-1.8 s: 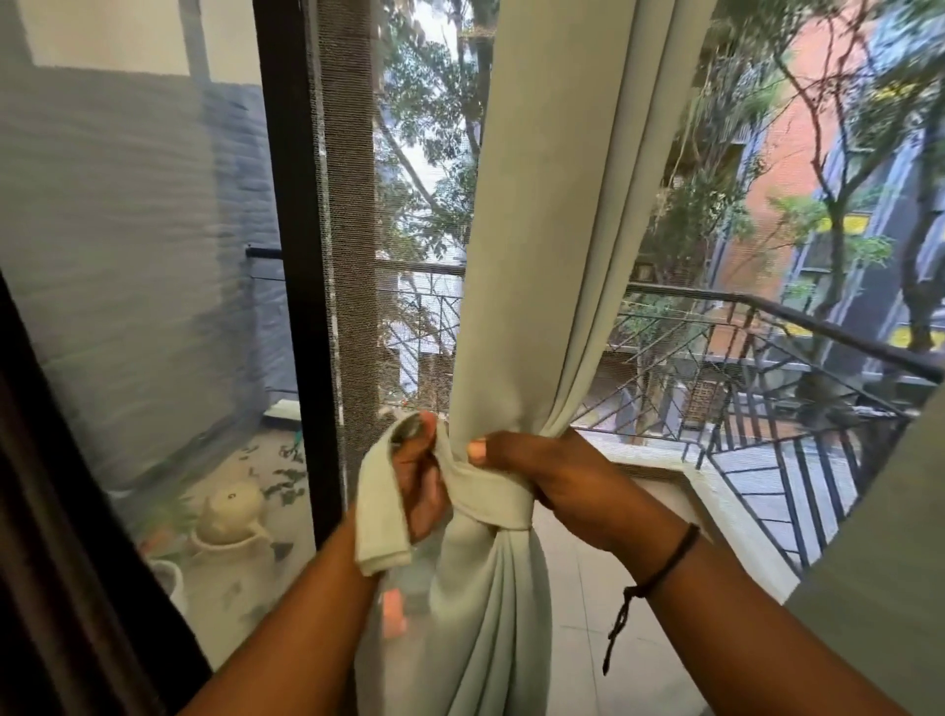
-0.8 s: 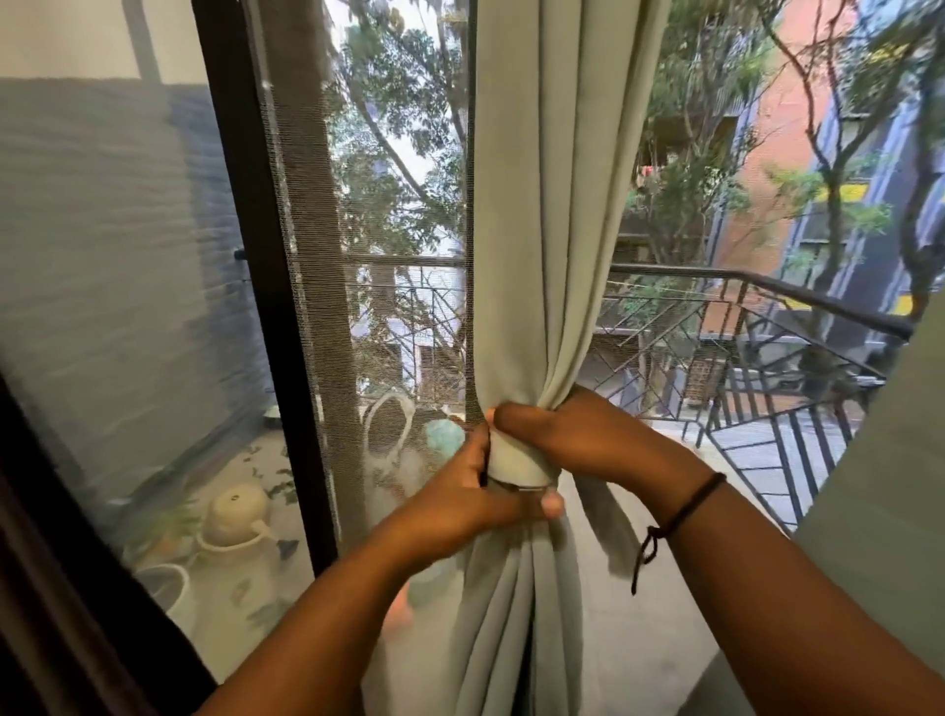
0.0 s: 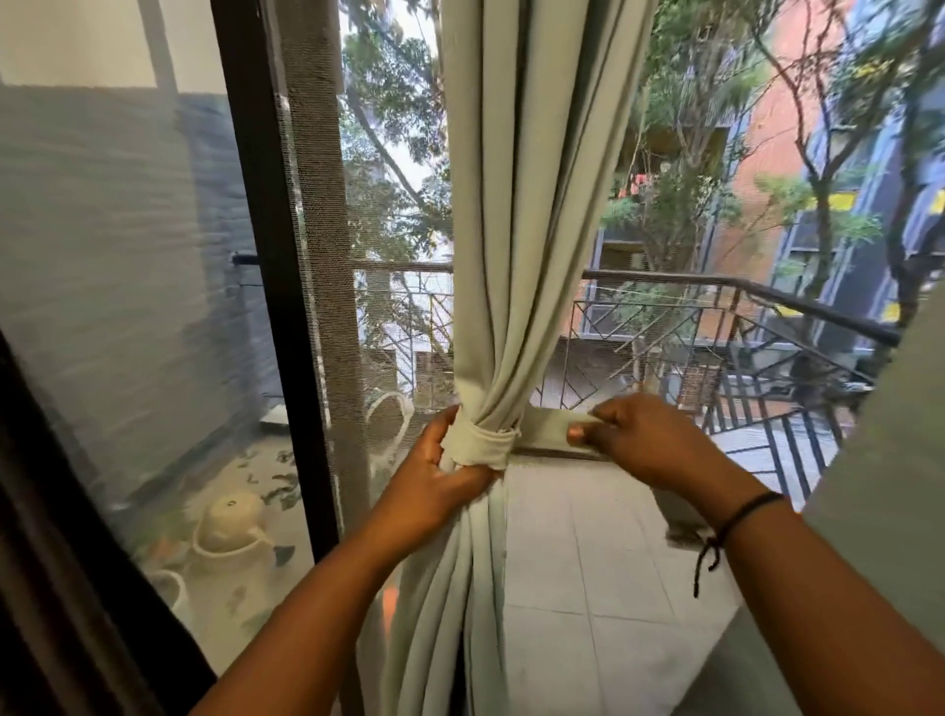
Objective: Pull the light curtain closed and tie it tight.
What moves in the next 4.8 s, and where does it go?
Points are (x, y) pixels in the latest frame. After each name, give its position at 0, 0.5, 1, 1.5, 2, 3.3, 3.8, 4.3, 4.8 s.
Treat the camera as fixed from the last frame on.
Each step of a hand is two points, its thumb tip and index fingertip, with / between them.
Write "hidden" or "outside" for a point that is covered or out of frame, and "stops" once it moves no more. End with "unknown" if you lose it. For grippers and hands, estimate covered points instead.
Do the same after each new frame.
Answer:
light green curtain: (502, 347) (485, 359) (461, 376) (568, 400) (663, 464) (321, 448) (471, 416) (516, 456) (510, 446)
light green fabric tieback: (524, 433) (485, 441) (408, 472) (531, 563) (634, 706) (230, 659) (383, 587) (483, 637) (506, 614)
right hand: (564, 423)/(610, 451) (427, 481)/(440, 497) (454, 449)/(485, 468) (513, 564)/(526, 476) outside/(667, 533) (281, 537)/(316, 476) (440, 492)/(443, 449) (490, 572)/(475, 527) (591, 596)/(637, 650)

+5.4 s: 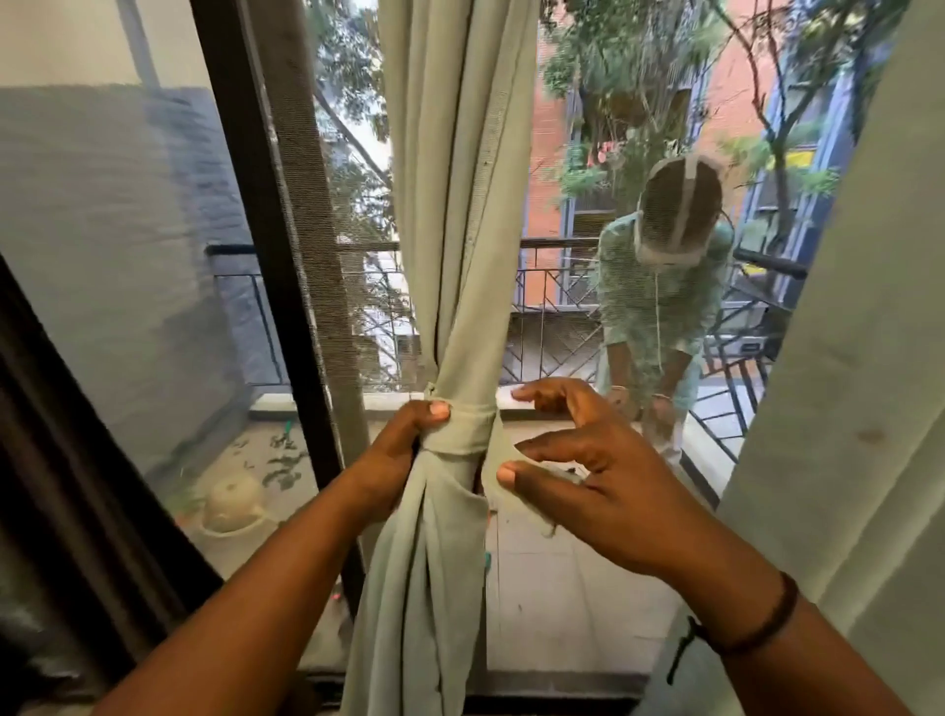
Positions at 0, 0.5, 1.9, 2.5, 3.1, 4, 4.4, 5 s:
light green curtain: (462, 347) (397, 313) (449, 283) (475, 272) (449, 291) (411, 292) (418, 297) (458, 290)
light green fabric tieback: (465, 433) (427, 407) (489, 393) (483, 371) (452, 374) (407, 372) (430, 384) (472, 367)
left hand: (458, 420)/(497, 418) (403, 396)/(401, 363) (462, 379)/(452, 359) (502, 329)/(480, 358) (464, 389)/(464, 357) (409, 421)/(414, 384) (444, 408)/(431, 407) (418, 305)/(479, 341)
right hand: (495, 472)/(493, 484) (423, 398)/(408, 402) (503, 425)/(477, 379) (473, 390)/(480, 400) (448, 398)/(440, 382) (441, 366)/(456, 370) (463, 330)/(424, 361) (440, 455)/(460, 403)

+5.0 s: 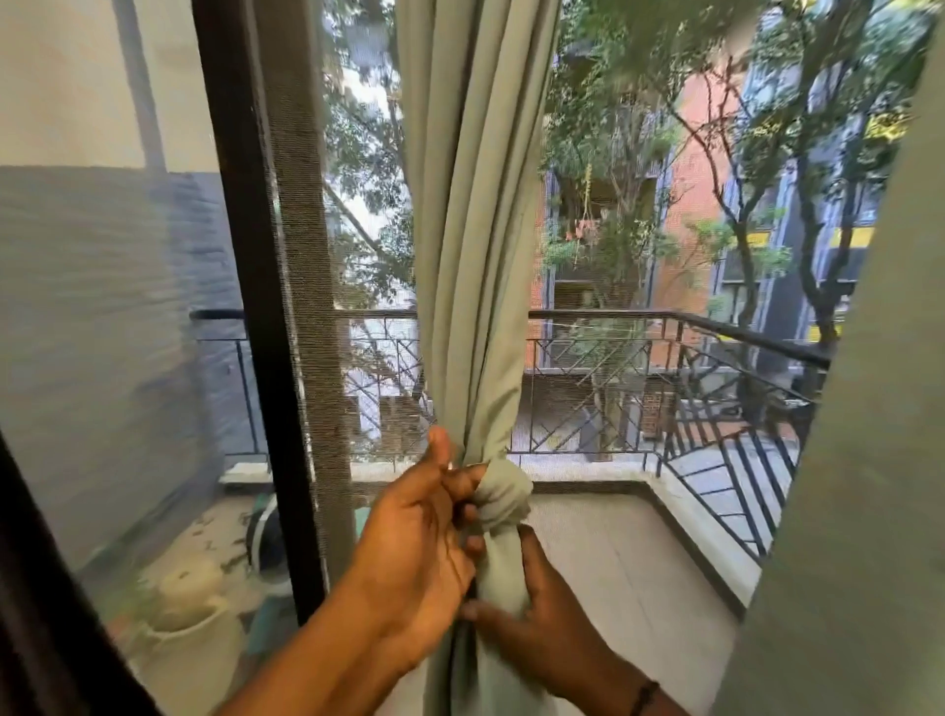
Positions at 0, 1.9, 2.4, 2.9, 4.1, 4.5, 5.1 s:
light green curtain: (475, 391) (443, 427) (416, 441) (422, 402) (494, 375) (440, 384) (499, 424)
light green fabric tieback: (502, 495) (423, 504) (405, 476) (388, 450) (511, 489) stops
left hand: (443, 425)/(505, 457) (372, 386)/(362, 433) unknown
right hand: (458, 597)/(476, 521) (447, 655)/(467, 644) (481, 578)/(494, 585) (396, 637)/(416, 615) (536, 494)/(544, 501) (468, 522)/(482, 506) (568, 550)/(581, 579)

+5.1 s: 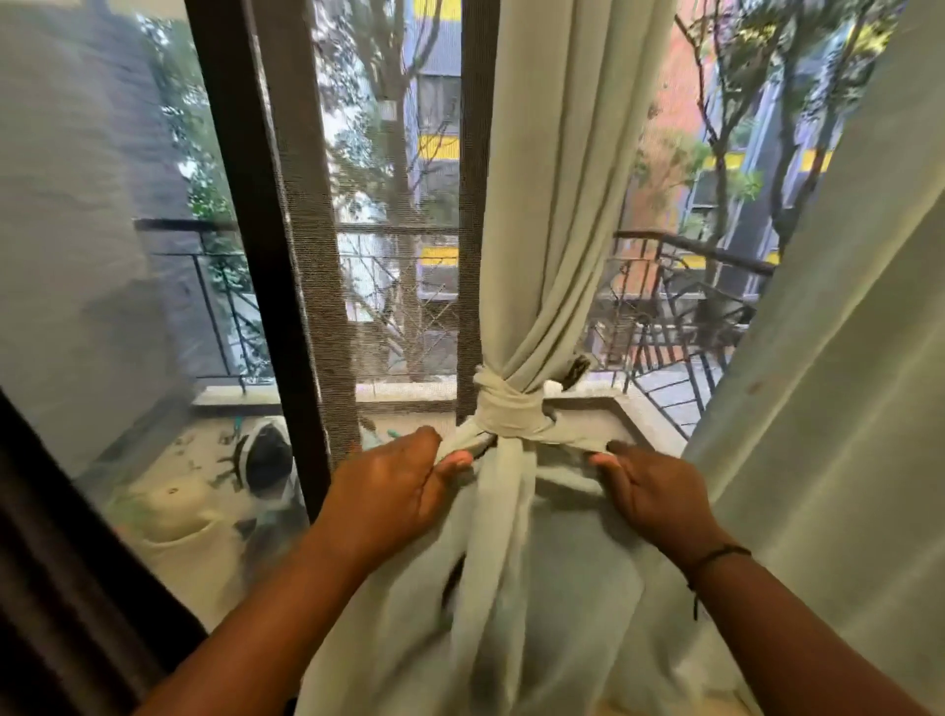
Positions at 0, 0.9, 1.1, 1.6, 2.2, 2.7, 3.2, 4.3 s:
light green curtain: (529, 325) (555, 339) (558, 323) (579, 177) outside outside outside (559, 20)
left hand: (464, 450)/(429, 465) (470, 608)/(451, 584) (529, 552)/(507, 522) (611, 115)/(545, 110) outside/(510, 22) (524, 18)/(528, 2) outside (529, 78)/(507, 92)
right hand: (596, 443)/(597, 471) (628, 537)/(621, 530) (616, 494)/(616, 494) (621, 105)/(591, 184) (501, 87)/(499, 130) outside/(644, 4) (689, 11)/(688, 46) (558, 120)/(528, 137)

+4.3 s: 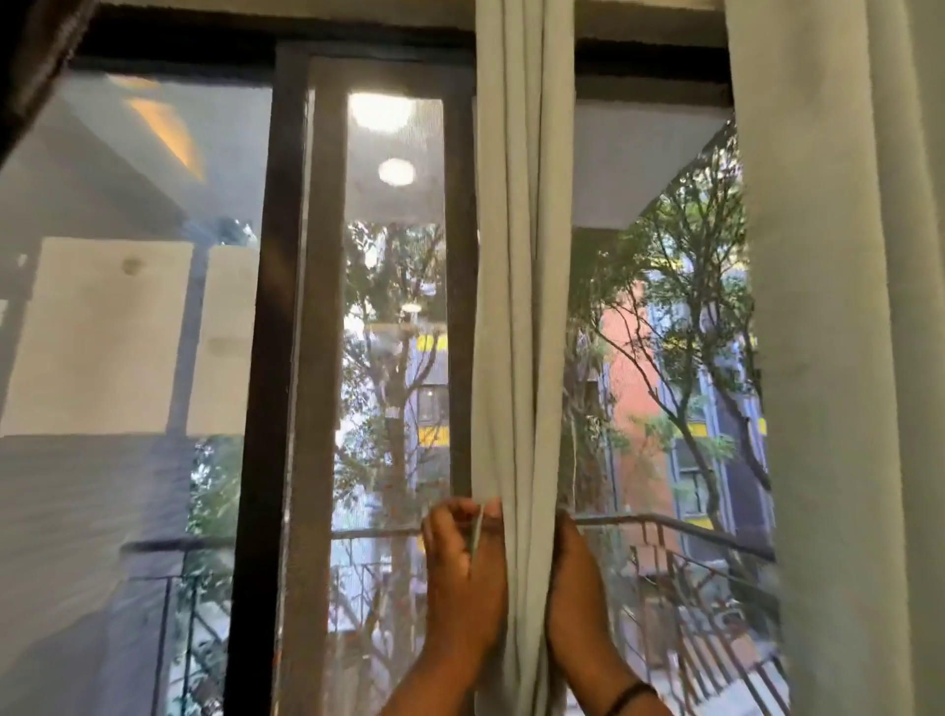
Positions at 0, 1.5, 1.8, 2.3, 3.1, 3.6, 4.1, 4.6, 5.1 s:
light green curtain: (520, 487) outside stops
light green curtain: (849, 369) (849, 369) outside outside outside outside outside outside outside
left hand: (504, 506)/(489, 506) outside/(904, 474) (928, 395)/(855, 330) (926, 246)/(903, 165) outside outside outside outside outside
right hand: (533, 515)/(510, 529) outside outside (925, 264)/outside outside outside outside outside outside

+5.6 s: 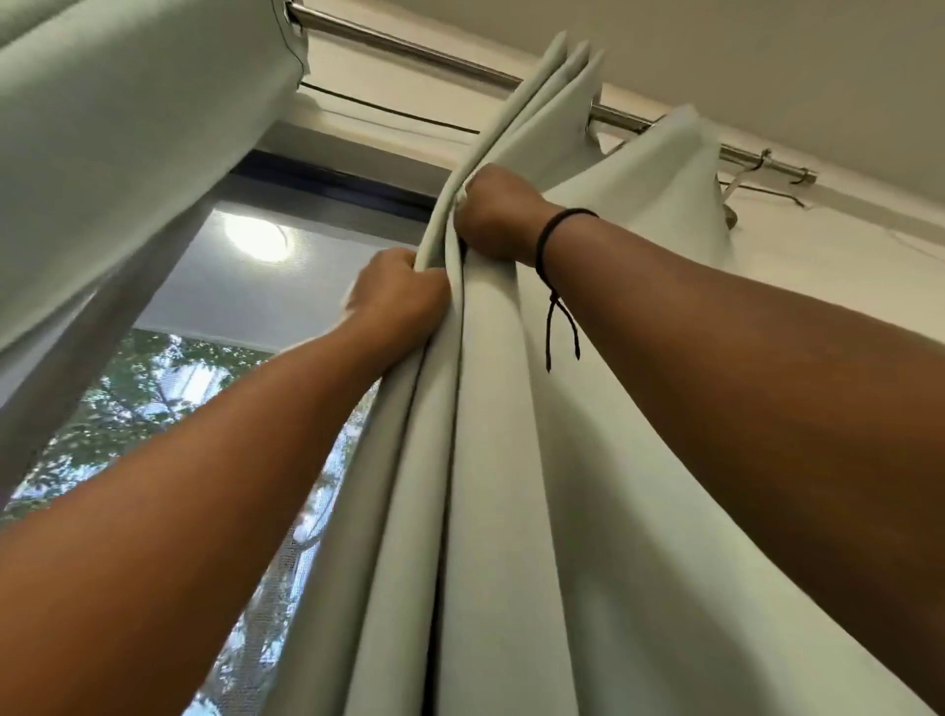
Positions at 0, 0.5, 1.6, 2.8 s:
light green curtain: (517, 428) (637, 413) (561, 363) (793, 427)
left hand: (442, 267)/(444, 284) (677, 242)/(562, 232) (562, 224)/(528, 230) (834, 264)/(806, 274)
right hand: (468, 202)/(465, 209) (670, 263)/(686, 272) (581, 201)/(568, 207) (861, 318)/(869, 329)

